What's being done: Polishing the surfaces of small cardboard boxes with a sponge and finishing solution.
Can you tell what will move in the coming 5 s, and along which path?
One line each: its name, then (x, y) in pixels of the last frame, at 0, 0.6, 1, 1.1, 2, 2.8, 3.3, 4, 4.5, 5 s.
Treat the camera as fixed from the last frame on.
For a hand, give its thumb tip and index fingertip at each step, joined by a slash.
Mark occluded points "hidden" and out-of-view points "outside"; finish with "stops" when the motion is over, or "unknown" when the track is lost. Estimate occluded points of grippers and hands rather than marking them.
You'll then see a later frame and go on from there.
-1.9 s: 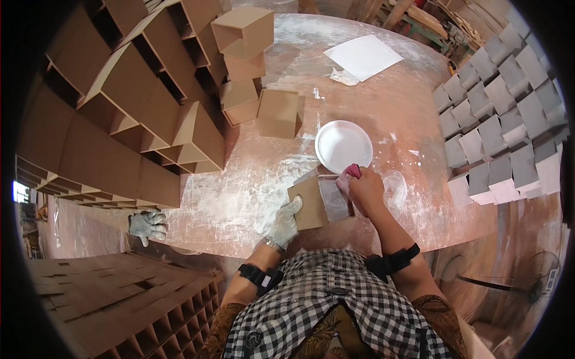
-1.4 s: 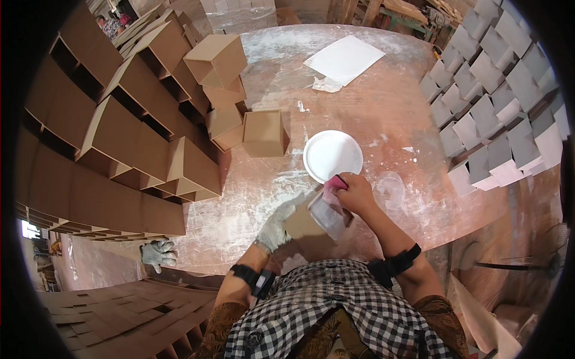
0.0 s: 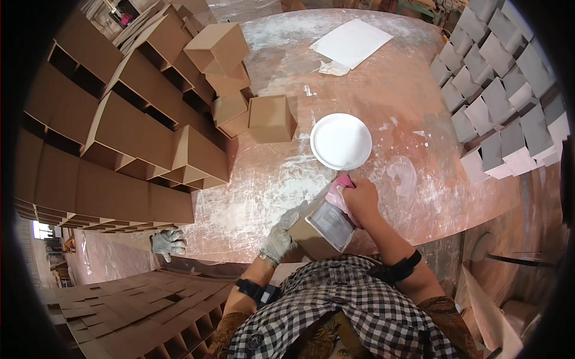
small cardboard box: (321, 229) (308, 207) (312, 216) (313, 217) (319, 219) (329, 221) (321, 211) (317, 210) (318, 210) (324, 197)
pink cloth-wrapped sponge: (341, 193) (341, 195) (313, 197) (318, 194) (348, 191) (360, 199) (369, 197) (353, 208) (351, 227) (324, 227)
left hand: (297, 215)/(307, 205) (278, 213)/(288, 206) (285, 223)/(289, 215) (288, 226)/(291, 216) (293, 193)/(309, 189) (306, 231)/(303, 218) (288, 214)/(295, 206) (285, 206)/(295, 202) (284, 205)/(299, 203) (317, 210)/(314, 200)
right hand: (345, 187)/(346, 187) (341, 190)/(347, 189) (314, 194)/(317, 186) (317, 193)/(321, 186) (347, 189)/(354, 188) (362, 194)/(369, 196) (362, 192)/(365, 187) (355, 206)/(354, 198) (358, 225)/(353, 215) (334, 226)/(331, 212)

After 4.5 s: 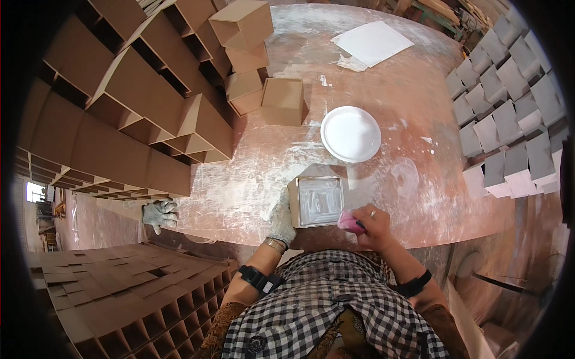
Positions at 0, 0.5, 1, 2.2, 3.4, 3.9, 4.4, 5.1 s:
small cardboard box: (316, 201) (324, 190) (325, 193) (328, 190) hidden hidden (325, 192) (326, 190)
pink cloth-wrapped sponge: (349, 222) (323, 217) (332, 219) (351, 168) (316, 167) (337, 209) (334, 163) (357, 182)
left hand: (283, 191)/(298, 192) (315, 201)/(313, 191) (297, 189)/(308, 185) (298, 188)/(311, 182) unknown
right hand: (357, 221)/(353, 210) (334, 217)/(333, 202) (337, 218)/(339, 208) (343, 156)/(353, 158) (318, 173)/(315, 164) (343, 209)/(332, 201) (329, 165)/(338, 161) (355, 177)/(360, 175)

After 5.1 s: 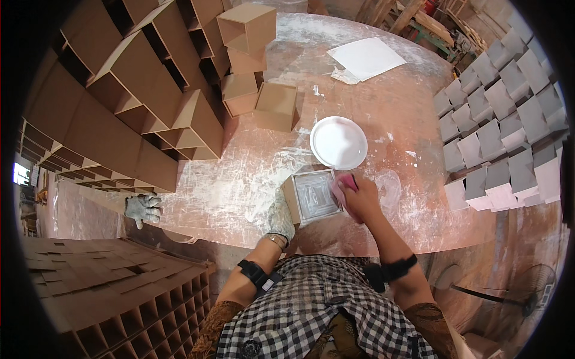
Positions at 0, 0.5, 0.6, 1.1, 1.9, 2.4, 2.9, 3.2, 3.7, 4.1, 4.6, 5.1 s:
small cardboard box: (312, 197) (311, 195) (311, 195) (311, 196) (313, 200) (314, 194) (310, 200) (308, 198) (298, 190) (291, 191) (292, 194) (298, 185)
pink cloth-wrapped sponge: (344, 189) (353, 205) (345, 194) (332, 185) (313, 185) (338, 192) (364, 197) (334, 182) (356, 218) (356, 210) (358, 213) (365, 188)
left hand: (278, 191)/(294, 192) (285, 191)/(296, 191) (291, 195)/(295, 191) (295, 230)/(296, 222) (294, 216)/(300, 211) (286, 190)/(298, 189) (290, 194)/(293, 189) (289, 188)/(296, 186) (279, 184)/(286, 186) (283, 197)/(288, 192) (296, 218)/(297, 209) (301, 207)/(298, 203)
right hand: (342, 185)/(347, 183) (349, 196)/(353, 191) (342, 183)/(347, 182) (329, 170)/(336, 175) (309, 186)/(309, 187) (340, 194)/(340, 190) (364, 181)/(360, 176) (334, 186)/(333, 172) (357, 211)/(353, 207) (366, 194)/(358, 190) (367, 197)/(352, 195) (367, 173)/(363, 170)

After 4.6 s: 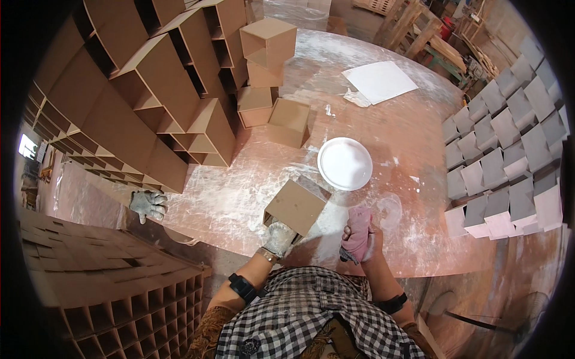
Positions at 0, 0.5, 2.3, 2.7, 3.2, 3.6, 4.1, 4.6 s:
small cardboard box: (296, 208) (302, 200) (305, 203) (304, 204) (306, 204) stops
pink cloth-wrapped sponge: (357, 232) (366, 208) (328, 202) (309, 196) (326, 211) (309, 220) (314, 217) (305, 210)
left hand: (297, 232)/(299, 224) (303, 222)/(300, 218) (316, 220)/(315, 209) (319, 217)/(318, 206) (321, 215)/(319, 205) (321, 226)/(318, 216) (319, 224)/(317, 213) (316, 218)/(317, 211)
right hand: (367, 217)/(353, 214) (369, 194)/(366, 191) (327, 198)/(323, 189) (319, 194)/(310, 184) (331, 206)/(320, 197) (315, 211)/(304, 206) (321, 210)/(305, 199) (311, 211)/(297, 199)

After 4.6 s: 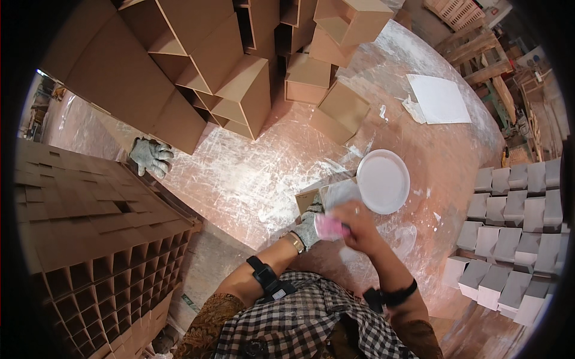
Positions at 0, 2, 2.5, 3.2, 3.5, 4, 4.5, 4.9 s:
pink cloth-wrapped sponge: (331, 227) (332, 231) (329, 244) (336, 227) (355, 158) (367, 195) (369, 200) (355, 186)
left hand: (332, 225)/(335, 216) (330, 222)/(331, 213) (329, 218)/(332, 209) (332, 216)/(334, 205) (328, 214)/(332, 201) (323, 211)/(329, 200) (330, 215)/(332, 201) unknown
right hand: (336, 228)/(326, 213) (337, 222)/(332, 212) (329, 246)/(327, 230) (342, 224)/(337, 211) (361, 159)/(361, 145) (367, 185)/(360, 179) (369, 183)/(361, 177) (361, 177)/(362, 165)

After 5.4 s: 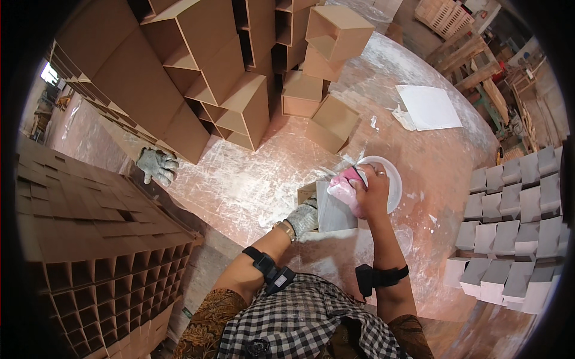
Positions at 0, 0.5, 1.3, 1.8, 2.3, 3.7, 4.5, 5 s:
small cardboard box: (329, 206) (330, 206) (331, 205) (295, 198) (285, 209) stops
pink cloth-wrapped sponge: (347, 188) (345, 186) (378, 198) (367, 214) (358, 220) (353, 257) (376, 243) (356, 243)
right hand: (358, 179)/(361, 168) (351, 201)/(350, 176) (393, 198)/(386, 182) (393, 211)/(381, 193) (390, 234)/(373, 205) (342, 285)/(394, 235) (395, 247)/(398, 221) (362, 256)/(406, 224)

